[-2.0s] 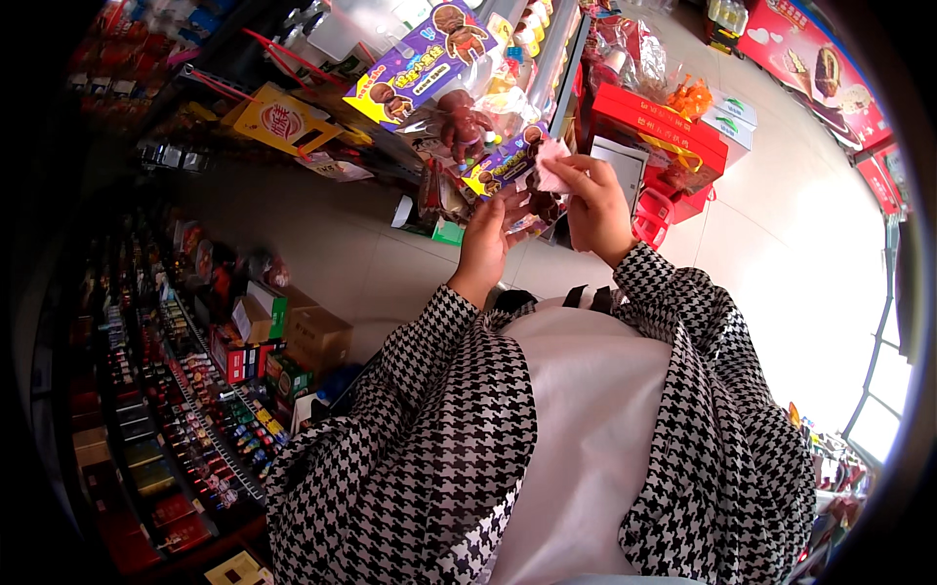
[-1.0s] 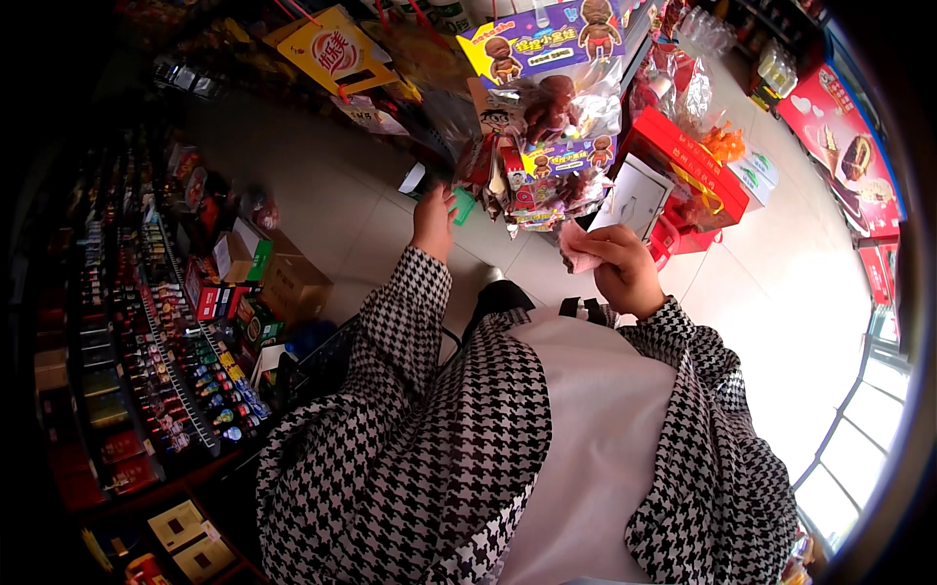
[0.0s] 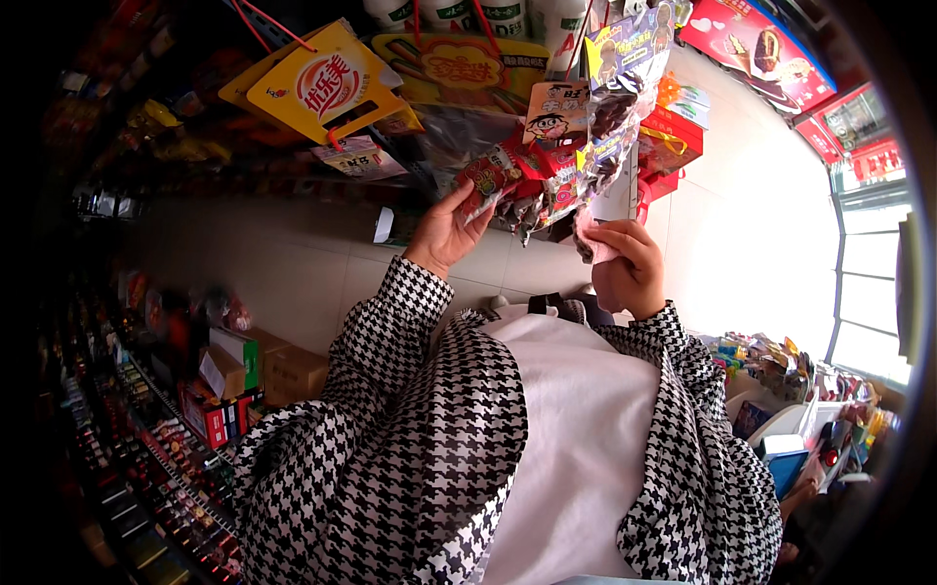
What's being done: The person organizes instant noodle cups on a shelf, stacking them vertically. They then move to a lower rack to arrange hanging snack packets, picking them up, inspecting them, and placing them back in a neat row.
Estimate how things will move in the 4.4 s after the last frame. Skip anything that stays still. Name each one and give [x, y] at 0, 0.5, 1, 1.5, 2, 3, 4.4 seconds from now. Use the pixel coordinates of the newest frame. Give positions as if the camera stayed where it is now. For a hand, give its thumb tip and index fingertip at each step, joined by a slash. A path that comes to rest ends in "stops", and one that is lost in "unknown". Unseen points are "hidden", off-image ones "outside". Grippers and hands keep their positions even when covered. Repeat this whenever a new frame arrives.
pink cleaning cloth: [596, 243] [594, 243] [495, 213] [457, 218] [464, 239] [551, 243] [577, 270]
red QQ candy packet: [486, 181] [487, 176] [467, 216] [465, 272] [455, 219] [459, 225] [541, 239]
left hand: [465, 181]/[477, 172] [469, 183]/[480, 169] [436, 218]/[463, 202] [426, 263]/[453, 236] [413, 249]/[446, 224] [412, 240]/[439, 215] [493, 174]/[503, 178]
right hand: [618, 258]/[594, 233] [612, 251]/[586, 229] [530, 237]/[494, 216] [481, 251]/[447, 228] [495, 265]/[461, 258] [565, 241]/[549, 238] [568, 244]/[574, 248]

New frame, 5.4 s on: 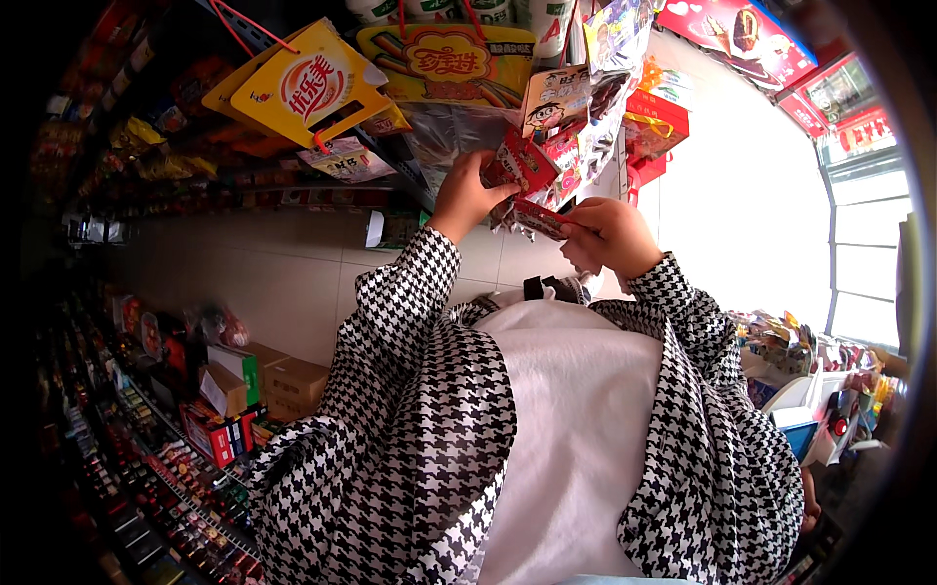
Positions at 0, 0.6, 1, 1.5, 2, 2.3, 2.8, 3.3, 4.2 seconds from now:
pink cleaning cloth: [581, 254] [578, 256] [581, 256] [583, 254] [585, 254] [588, 253] [586, 256] [564, 250] [437, 174]
red QQ candy packet: [537, 221] [536, 219] [537, 215] [542, 212] [547, 212] [553, 208] [544, 217] [520, 209] [428, 197]
red QQ candy packet: [520, 167] [514, 165] [499, 168] [497, 178] [501, 183] [504, 174] [449, 212] [466, 227] hidden
left hand: [517, 190]/[491, 154] [496, 158]/[492, 157] [477, 137]/[486, 140] [481, 133]/[490, 133] [498, 134]/[507, 132] [490, 139]/[500, 132] [423, 194]/[429, 185] [438, 209]/[440, 196] [381, 189]/[396, 165]
right hand: [571, 232]/[572, 232] [570, 231]/[572, 236] [573, 227]/[570, 228] [575, 224]/[575, 225] [579, 226]/[577, 226] [584, 224]/[581, 224] [577, 230]/[578, 231] [550, 222]/[557, 224] [471, 189]/[437, 161]

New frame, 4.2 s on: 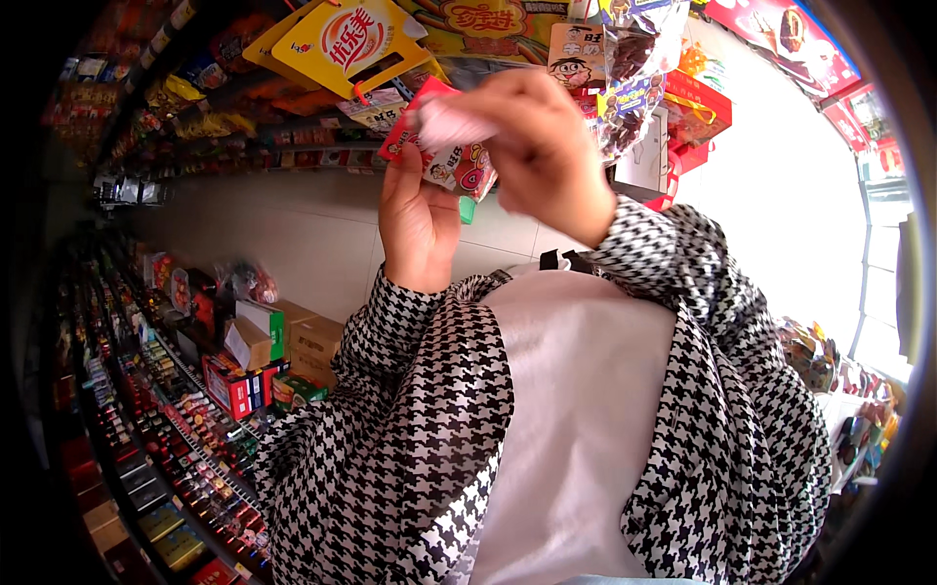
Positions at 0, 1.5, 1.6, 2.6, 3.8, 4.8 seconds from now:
pink cleaning cloth: [454, 123] [507, 161] [506, 159] [569, 215] [565, 184] [571, 173]
red QQ candy packet: [451, 154] [401, 169] [402, 170] [501, 191] [474, 213] [495, 207]
left hand: [404, 142]/[422, 122] [317, 169]/[340, 130] [311, 171]/[332, 131] [484, 165]/[484, 160] [458, 190]/[461, 193] [475, 188]/[479, 187]
right hand: [490, 142]/[453, 108] [504, 160]/[489, 145] [507, 163]/[495, 151] [560, 190]/[558, 177] [568, 147]/[562, 148] [587, 125]/[569, 124]

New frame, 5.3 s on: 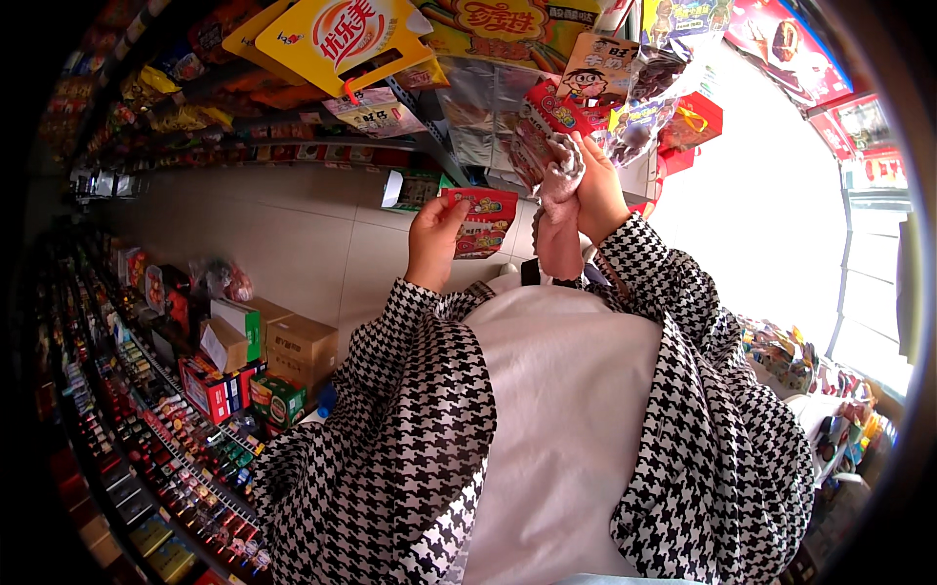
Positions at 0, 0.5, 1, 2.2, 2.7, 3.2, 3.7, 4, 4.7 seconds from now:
pink cleaning cloth: [561, 183] [551, 214] [544, 213] [512, 173] [534, 141] [492, 118] [505, 166] [510, 167] [552, 208]
red QQ candy packet: [482, 222] [485, 211] [483, 225] [472, 169] [441, 163] [393, 117] [400, 151] [390, 157] [425, 182]
red QQ candy packet: [550, 121] [512, 161] [490, 173] [458, 128] [398, 120] [411, 120] [423, 120] [431, 120] [402, 127]
left hand: [462, 202]/[464, 201] [468, 197]/[457, 173] [477, 194]/[481, 185] [439, 175]/[449, 156] [386, 156]/[398, 138] [382, 162]/[398, 137] [335, 154]/[359, 126] [310, 155]/[332, 122] [371, 157]/[386, 133]
right hand: [575, 135]/[559, 137] [542, 165]/[525, 174] [522, 170]/[514, 185] [498, 116]/[486, 132] [538, 80]/[511, 85] [413, 196]/[386, 179] [476, 251]/[455, 240] [486, 237]/[472, 228] [555, 189]/[537, 183]

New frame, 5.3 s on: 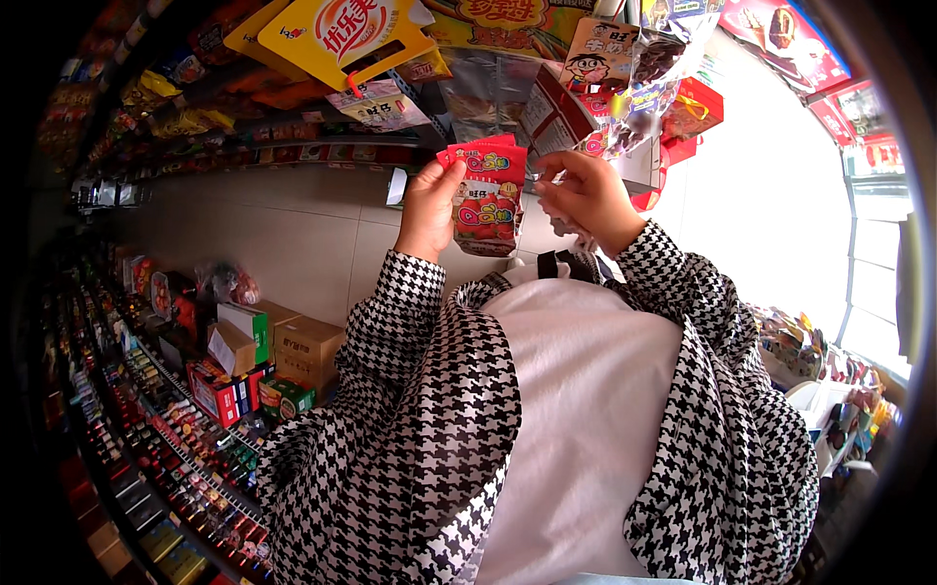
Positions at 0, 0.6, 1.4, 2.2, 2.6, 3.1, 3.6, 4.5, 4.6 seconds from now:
pink cleaning cloth: [562, 212] [557, 222] [619, 212] [587, 190] [589, 200] [595, 222] hidden hidden hidden
red QQ candy packet: [486, 196] [505, 196] [516, 175] [535, 150] [546, 150] [553, 150] [554, 153] [566, 151] [567, 150]
red QQ candy packet: hidden hidden [567, 137] [565, 112] [570, 106] [575, 102] [578, 104] hidden hidden
left hand: [458, 161]/[468, 153] [481, 157]/[487, 151] [515, 132]/[521, 124] [537, 117]/[545, 122] [548, 116]/[555, 116] [555, 118]/[560, 118] [558, 122]/[563, 123] [566, 130]/[578, 115] [566, 130]/[578, 114]
right hand: [542, 190]/[542, 177] [536, 179]/[540, 180] [591, 122]/[588, 114] [587, 138]/[573, 121] [594, 146]/[590, 114] [595, 167]/[597, 117] stops

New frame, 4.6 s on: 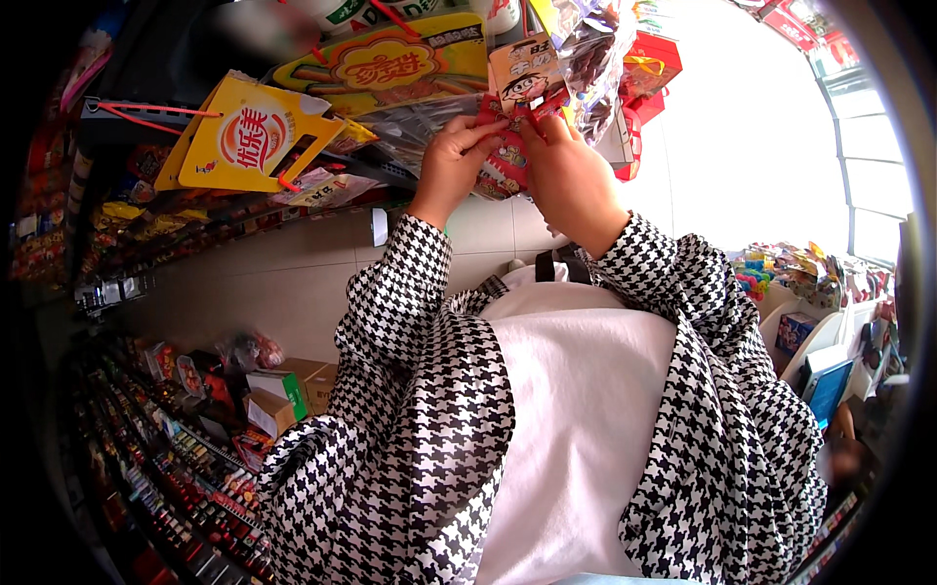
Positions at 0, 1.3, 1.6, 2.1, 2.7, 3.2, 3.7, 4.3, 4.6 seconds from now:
red QQ candy packet: [502, 162] [497, 173] [497, 173] [495, 177] [471, 191] [481, 190] [487, 166] [495, 154] [493, 142]
red QQ candy packet: hidden hidden hidden hidden hidden hidden [456, 204] [461, 179] [464, 171]
left hand: [497, 141]/[505, 122] [490, 149]/[497, 129] [491, 146]/[497, 127] [483, 148]/[487, 133] [445, 161]/[448, 159] [459, 171]/[431, 168] [460, 141]/[462, 160] [464, 117]/[468, 142] [472, 108]/[469, 133]
right hand: [536, 167]/[522, 124] [527, 177]/[517, 131] [529, 174]/[514, 129] [526, 179]/[511, 142] [497, 185]/[506, 179] [500, 166]/[505, 176] [512, 152]/[512, 152] [508, 175]/[500, 151] [509, 178]/[506, 136]

